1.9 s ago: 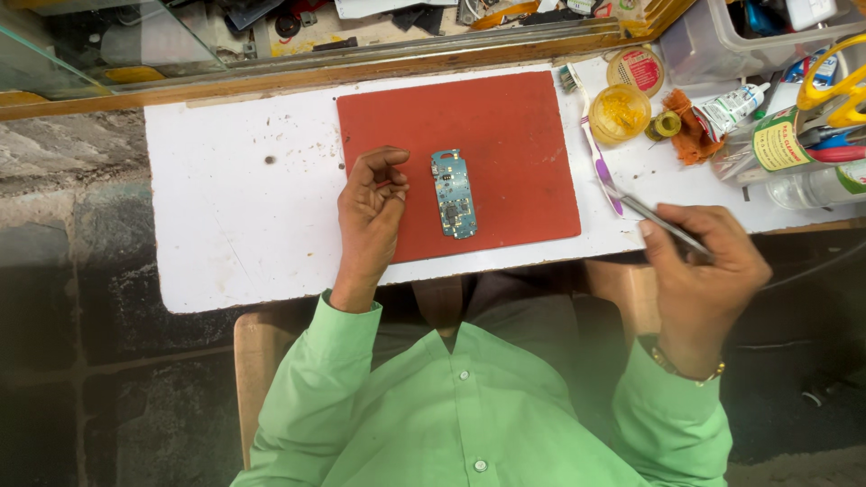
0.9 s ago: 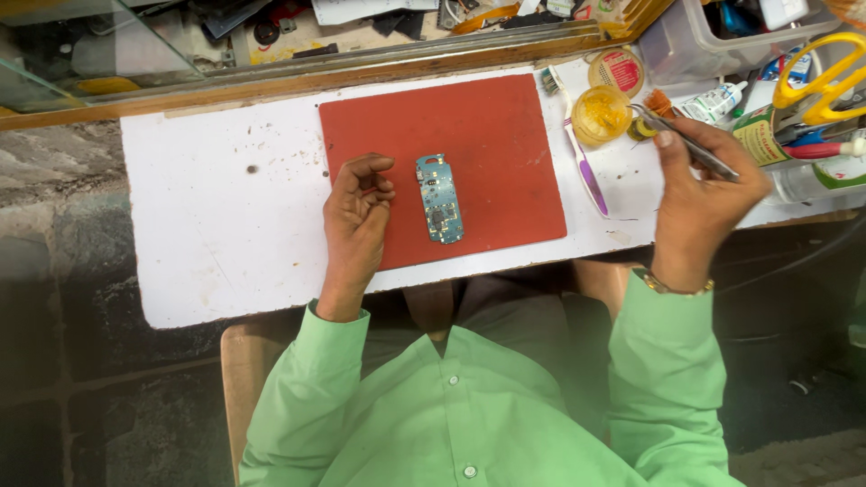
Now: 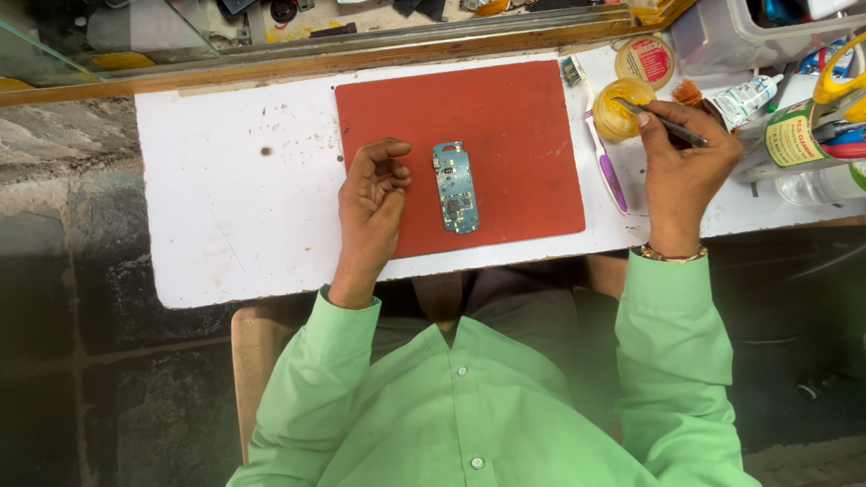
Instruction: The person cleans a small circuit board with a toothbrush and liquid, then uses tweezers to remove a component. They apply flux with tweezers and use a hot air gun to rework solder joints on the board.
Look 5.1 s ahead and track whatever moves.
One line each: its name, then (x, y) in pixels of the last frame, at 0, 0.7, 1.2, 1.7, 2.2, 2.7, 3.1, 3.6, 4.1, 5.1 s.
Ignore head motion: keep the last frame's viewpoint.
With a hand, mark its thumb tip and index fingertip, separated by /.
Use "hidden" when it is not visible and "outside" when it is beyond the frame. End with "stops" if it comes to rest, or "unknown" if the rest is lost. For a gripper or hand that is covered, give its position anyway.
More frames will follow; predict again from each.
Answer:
small blue-green circuit board: (455, 187) (455, 187) (455, 188) (454, 190) (456, 189) (451, 167) stops
metal tweezers: (663, 123) (680, 150) (668, 133) (656, 125) (684, 126) (663, 127) (674, 127) (685, 127) stops
left hand: (399, 194)/(406, 150) (434, 187)/(422, 141) (449, 182)/(438, 144) (448, 180)/(434, 146) (452, 180)/(439, 142) (449, 158)/(440, 115) (447, 155)/(437, 113) stops
right hand: (639, 115)/(651, 106) (686, 149)/(688, 137) (648, 126)/(662, 114) (640, 114)/(648, 107) (666, 114)/(679, 109) (642, 116)/(655, 108) (655, 113)/(666, 107) (670, 114)/(684, 108) (672, 116)/(684, 109) (680, 117)/(692, 112)

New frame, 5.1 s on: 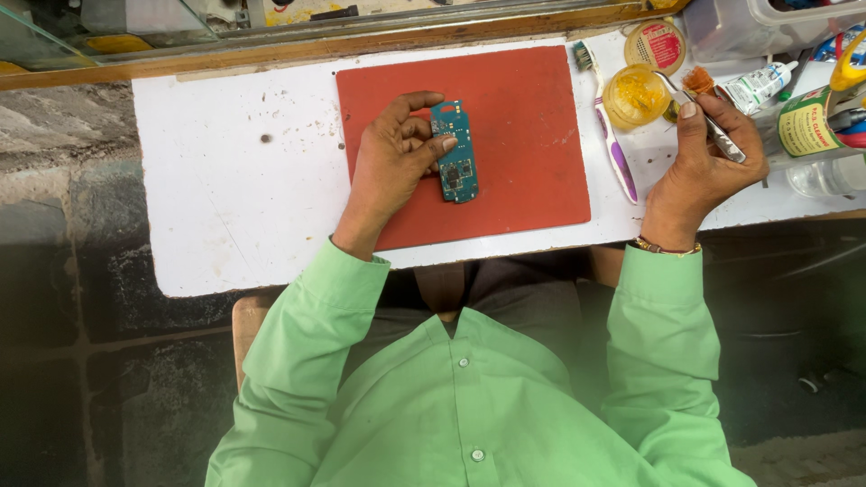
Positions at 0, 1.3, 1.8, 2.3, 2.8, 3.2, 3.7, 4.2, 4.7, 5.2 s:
metal tweezers: (701, 118) (512, 226) (511, 226) (514, 227) (508, 227) (508, 227) (508, 232) (514, 232) (511, 227) (508, 224)
right hand: (689, 106)/(702, 101) (499, 222)/(505, 211) (496, 222)/(504, 210) (497, 222)/(505, 209) (492, 221)/(499, 210) (495, 221)/(503, 210) (495, 228)/(499, 219) (506, 237)/(508, 226) (507, 232)/(508, 224) (504, 229)/(505, 221)

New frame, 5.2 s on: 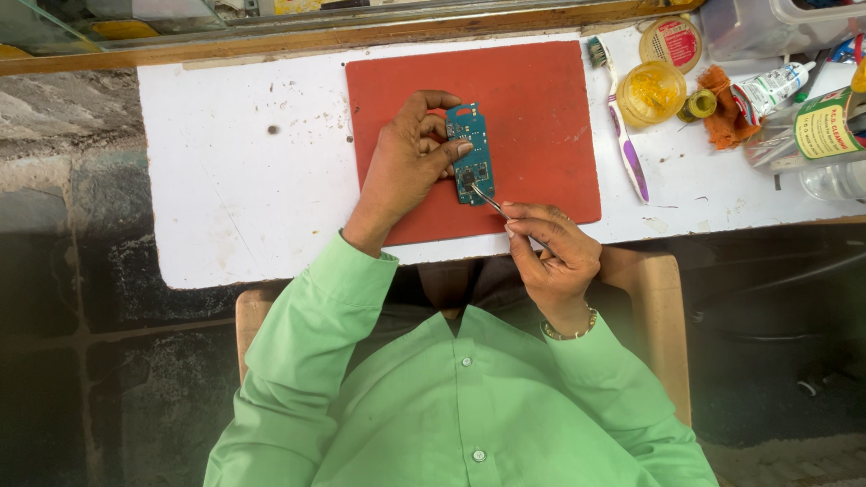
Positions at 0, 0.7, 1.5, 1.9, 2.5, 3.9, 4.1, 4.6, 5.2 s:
metal tweezers: (516, 222) (515, 223) (519, 224) (712, 136) (700, 113) (518, 234) stops
left hand: (467, 144)/(458, 102) (468, 144)/(459, 104) (468, 143)/(459, 104) (465, 145)/(456, 103) (467, 145)/(457, 104) (464, 141)/(442, 110) stops
right hand: (511, 227)/(513, 219) (513, 227)/(514, 219) (519, 228)/(520, 221) (693, 138)/(723, 121) (681, 111)/(705, 102) (512, 234)/(518, 233) stops

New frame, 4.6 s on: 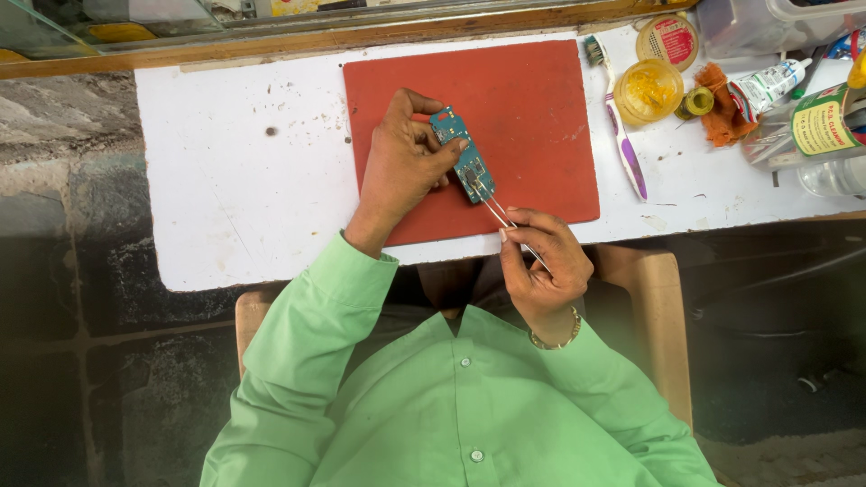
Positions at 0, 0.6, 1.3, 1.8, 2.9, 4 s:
left hand: (462, 142)/(438, 112) (462, 142)/(438, 112) (463, 141)/(440, 111) (464, 140)/(441, 109) (463, 141)/(453, 102) (466, 142)/(456, 103)

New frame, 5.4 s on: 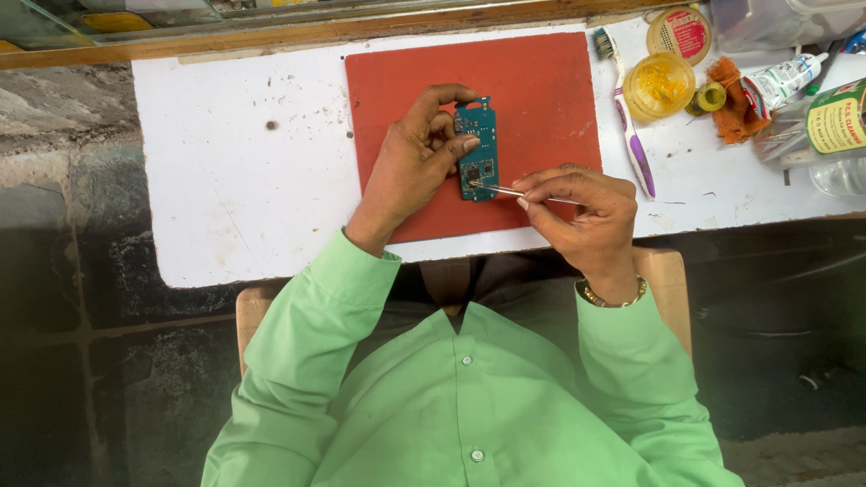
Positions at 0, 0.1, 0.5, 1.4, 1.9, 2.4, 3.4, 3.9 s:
metal tweezers: (530, 195) (530, 194) (534, 193) (534, 201) (533, 200) (546, 194) (556, 198) (496, 264)
left hand: (478, 143)/(474, 96) (478, 143)/(474, 96) (478, 142)/(474, 96) (477, 142)/(472, 97) (477, 142)/(473, 96) (473, 140)/(467, 93) (433, 165)/(432, 157) (469, 319)/(471, 289)
right hand: (526, 197)/(530, 193) (526, 196)/(531, 193) (529, 195)/(534, 193) (530, 204)/(536, 200) (532, 203)/(538, 200) (544, 198)/(554, 194) (559, 226)/(556, 202) (499, 283)/(500, 245)

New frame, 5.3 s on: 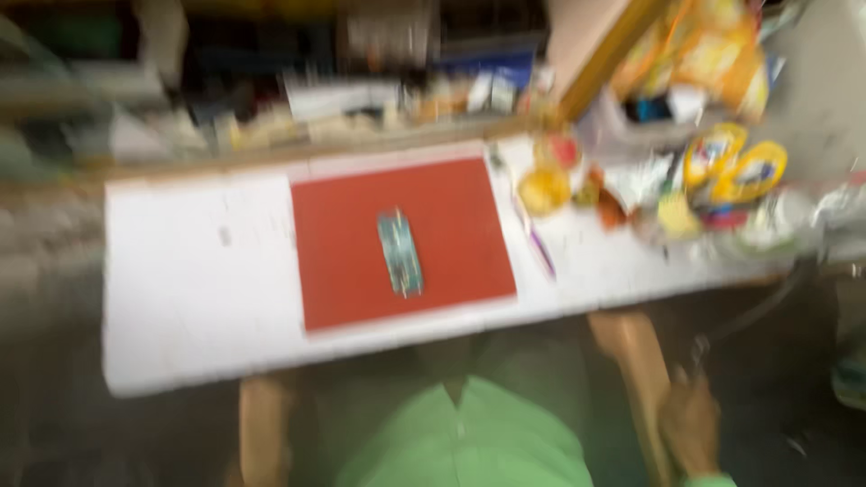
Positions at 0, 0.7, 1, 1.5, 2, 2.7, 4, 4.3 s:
metal tweezers: (698, 360) (524, 231) (543, 233) (556, 256) (568, 245) (609, 295) (566, 294) (730, 275)
red rubber work mat: (402, 243) (402, 243) (431, 237) (451, 246) (459, 244) (458, 241) stops
left hand: (280, 452)/(243, 460) (332, 259)/(270, 218) (383, 264)/(335, 216) (371, 273)/(346, 225) (371, 277)/(354, 227) (414, 339)/(381, 241) stops
right hand: (673, 370)/(679, 378) (516, 241)/(537, 229) (543, 237)/(561, 236) (559, 256)/(574, 256) (560, 244)/(580, 240) (579, 297)/(587, 294) (561, 311)/(556, 303) (690, 271)/(708, 268)

